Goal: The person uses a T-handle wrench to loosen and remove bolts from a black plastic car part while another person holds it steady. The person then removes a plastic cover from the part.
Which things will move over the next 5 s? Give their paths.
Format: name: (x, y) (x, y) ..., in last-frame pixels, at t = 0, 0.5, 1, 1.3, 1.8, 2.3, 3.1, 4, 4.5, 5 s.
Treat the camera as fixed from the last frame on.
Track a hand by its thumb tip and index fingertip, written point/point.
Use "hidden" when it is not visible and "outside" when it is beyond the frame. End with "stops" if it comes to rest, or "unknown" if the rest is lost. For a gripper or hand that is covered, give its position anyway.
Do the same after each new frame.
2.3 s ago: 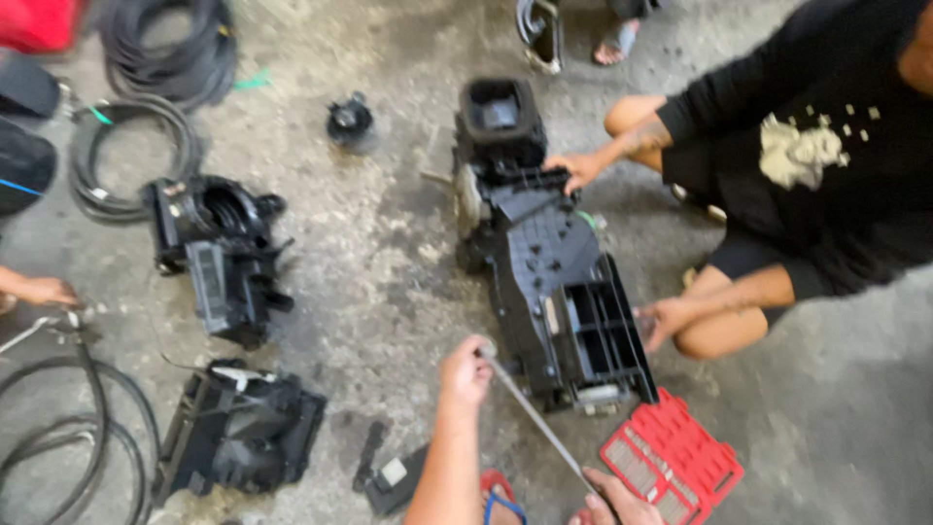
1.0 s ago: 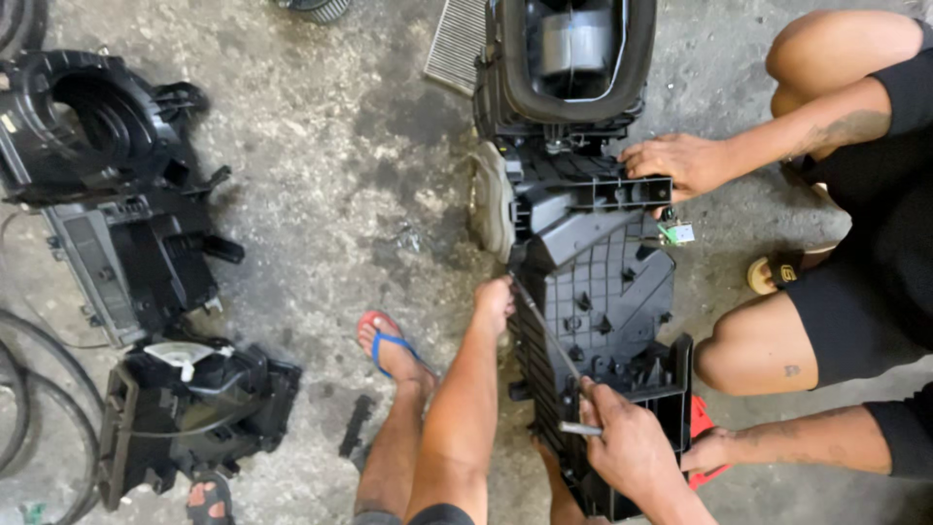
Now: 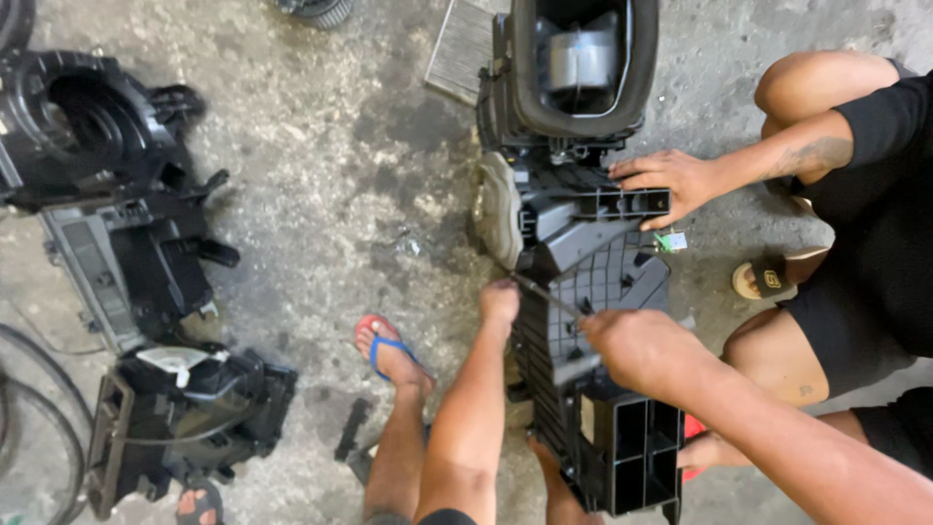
metal T-handle wrench: (566, 308) (610, 305) (504, 277) (555, 298) (540, 303) (541, 296) (600, 324) (585, 330) (581, 330) (577, 322)
left hand: (519, 274)/(519, 277) (582, 301)/(567, 291) (454, 259)/(449, 250) (494, 273)/(494, 265) (492, 273)/(494, 265) (498, 273)/(501, 268) (596, 316)/(584, 311) (577, 323)/(570, 307) (572, 329)/(568, 314) (575, 331)/(570, 313)
right hand: (608, 345)/(591, 327) (610, 308)/(613, 306) (515, 292)/(530, 292) (568, 316)/(573, 305) (566, 342)/(543, 316) (544, 291)/(567, 267) (615, 333)/(641, 336) (573, 370)/(589, 379) (606, 387)/(590, 359) (607, 370)/(587, 338)

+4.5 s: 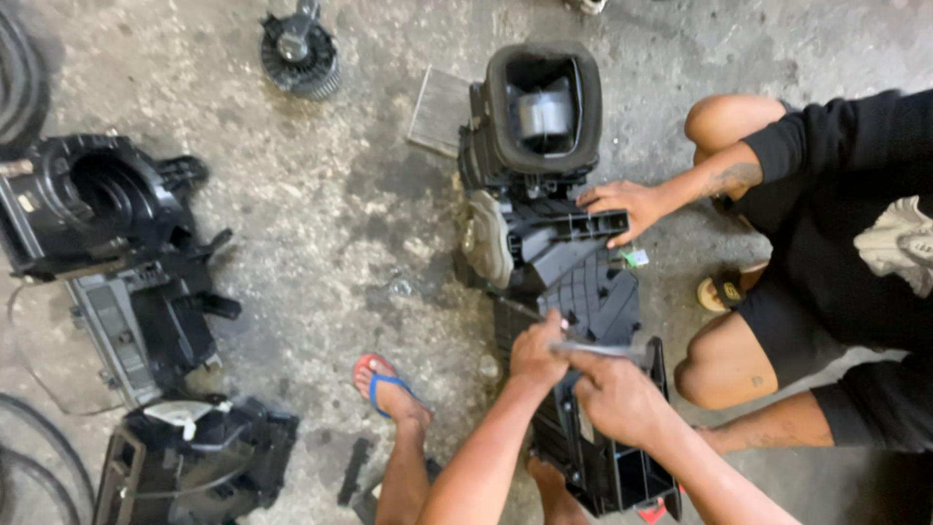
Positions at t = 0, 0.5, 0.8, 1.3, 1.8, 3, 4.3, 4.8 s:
metal T-handle wrench: (566, 335) (562, 328) (563, 312) (582, 310) (578, 303) (575, 304) (563, 305) (543, 317)
left hand: (559, 337)/(553, 324) (561, 339)/(554, 323) (561, 325)/(558, 313) (584, 317)/(572, 307) (576, 308)/(568, 298) (561, 302)/(556, 299) (500, 302)/(504, 304) (500, 279)/(502, 288)
right hand: (592, 379)/(576, 358) (591, 364)/(571, 339) (619, 370)/(625, 358) (598, 307)/(618, 325) (606, 300)/(628, 314) (589, 278)/(600, 309) (589, 303)/(607, 311) (576, 328)/(570, 316)

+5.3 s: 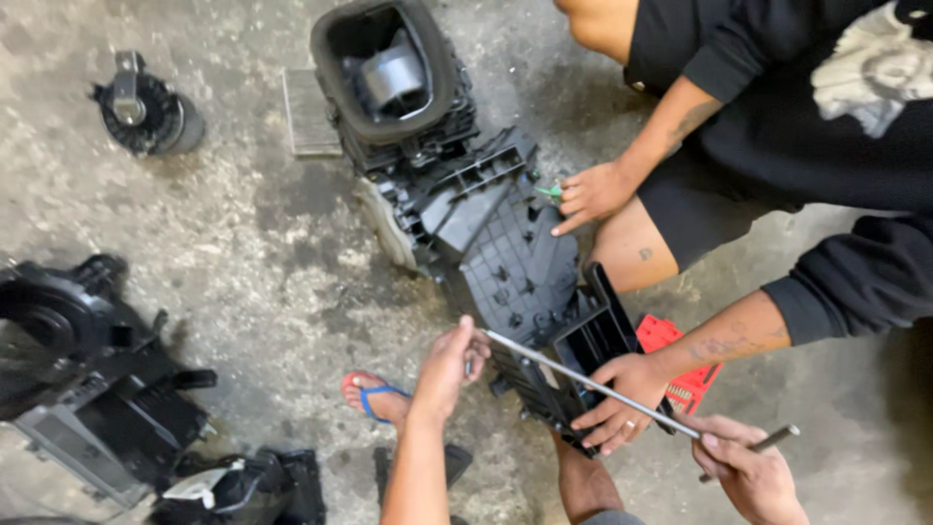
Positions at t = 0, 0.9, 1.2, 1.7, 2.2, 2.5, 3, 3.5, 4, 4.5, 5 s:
metal T-handle wrench: (620, 398) (705, 408) (703, 406) (729, 413) (732, 410) (696, 397) (675, 341) (707, 335) (702, 366) (701, 357) (711, 344)
small metal bolt: (469, 366) (574, 300) (558, 307) (599, 305) (605, 312) (593, 300) (576, 282) (561, 266) (569, 294) (569, 311) hidden
left hand: (462, 323)/(479, 342) (558, 290)/(561, 287) (553, 288)/(556, 291) (589, 297)/(595, 299) (603, 296)/(605, 308) (571, 270)/(576, 275) (573, 274)/(576, 282) (559, 253)/(564, 261) (572, 295)/(568, 293) (570, 311)/(574, 308) (569, 311)/(582, 308)
right hand: (709, 438)/(681, 425) (798, 471)/(763, 445) (797, 473)/(764, 446) (809, 478)/(771, 449) (812, 473)/(778, 446) (782, 473)/(768, 444) (788, 431)/(755, 368) (804, 384)/(780, 362) (796, 429)/(766, 416) (810, 421)/(777, 408) (821, 408)/(790, 395)

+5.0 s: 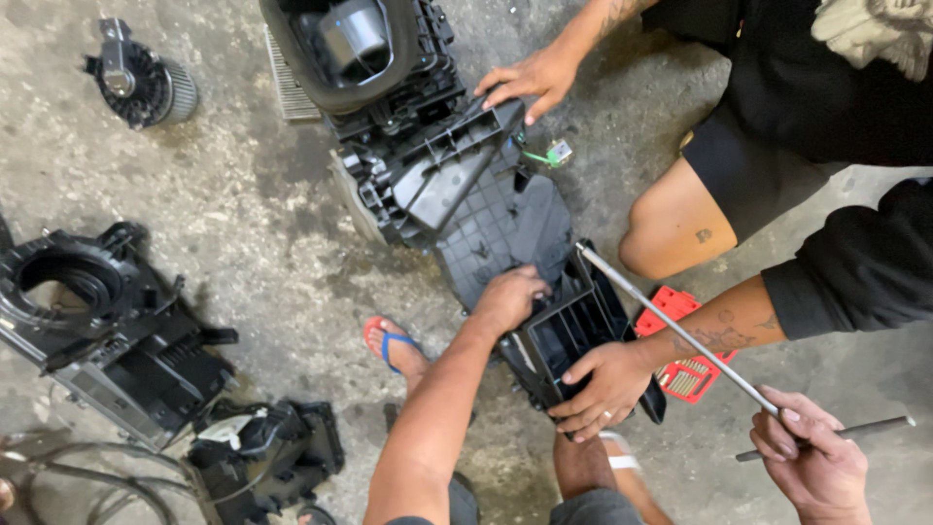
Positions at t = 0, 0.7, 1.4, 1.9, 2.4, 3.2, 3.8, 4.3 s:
metal T-handle wrench: (688, 338) (695, 344) (719, 313) (672, 266) (664, 259) (626, 273) (631, 309) (626, 297)
left hand: (534, 296)/(549, 293) (537, 299)/(543, 296) (577, 280)/(580, 290) (543, 257)/(557, 281) (538, 254)/(556, 281) (533, 261)/(546, 285) (533, 290)/(547, 284) (528, 291)/(542, 282)
right hand: (800, 419)/(767, 401) (802, 393)/(773, 378) (822, 316)/(789, 308) (730, 252)/(717, 252) (724, 241)/(709, 245) (681, 279)/(664, 260) (708, 355)/(651, 326) (667, 322)/(665, 311)

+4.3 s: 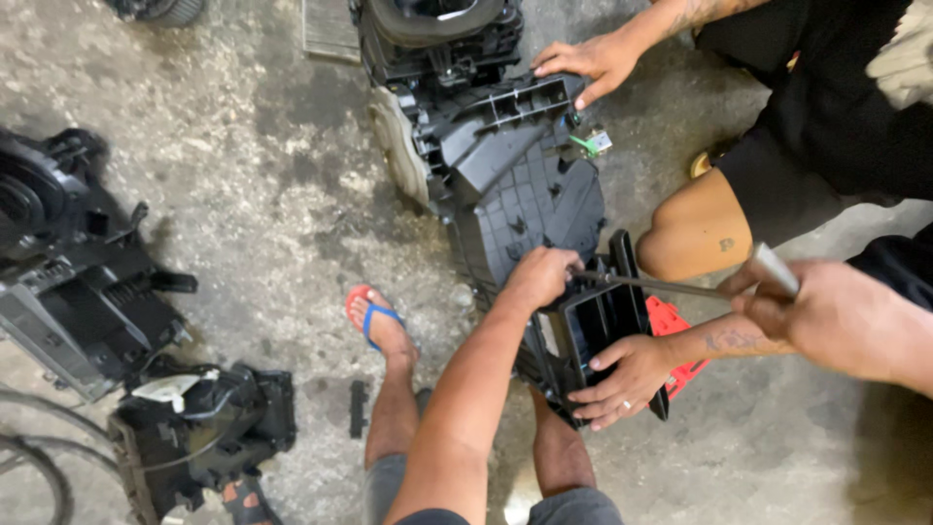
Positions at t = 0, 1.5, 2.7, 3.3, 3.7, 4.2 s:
metal T-handle wrench: (685, 289) (700, 290) (723, 287) (741, 300) (739, 307) (739, 311)
left hand: (566, 275)/(581, 267) (574, 281)/(585, 275) (559, 286)/(585, 280) (742, 308)/(741, 289) (749, 313)/(747, 302) (723, 306)/(732, 296)
right hand: (747, 313)/(738, 303) (792, 336)/(746, 292) (806, 316)/(801, 239) (815, 278)/(828, 310) (836, 329)/(808, 286) (832, 299)/(848, 295)

